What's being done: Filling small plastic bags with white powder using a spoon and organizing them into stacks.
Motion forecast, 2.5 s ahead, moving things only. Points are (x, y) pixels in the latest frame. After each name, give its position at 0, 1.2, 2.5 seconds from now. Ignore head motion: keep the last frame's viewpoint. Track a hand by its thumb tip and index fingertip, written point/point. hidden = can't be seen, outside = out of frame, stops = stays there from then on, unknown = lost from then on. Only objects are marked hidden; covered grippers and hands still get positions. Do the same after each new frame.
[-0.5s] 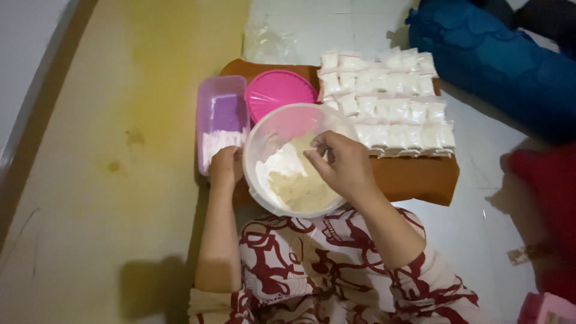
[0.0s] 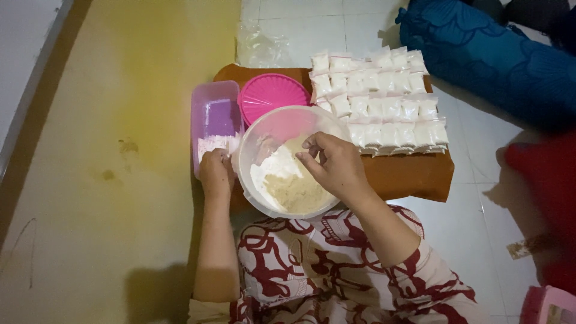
small clear plastic zip bag: hidden (260, 160) (299, 158)
left hand: (226, 156)/(227, 155) (242, 152)/(234, 149) (292, 157)/(282, 144)
right hand: (305, 155)/(307, 148) (293, 168)/(300, 138) (309, 156)/(310, 143)

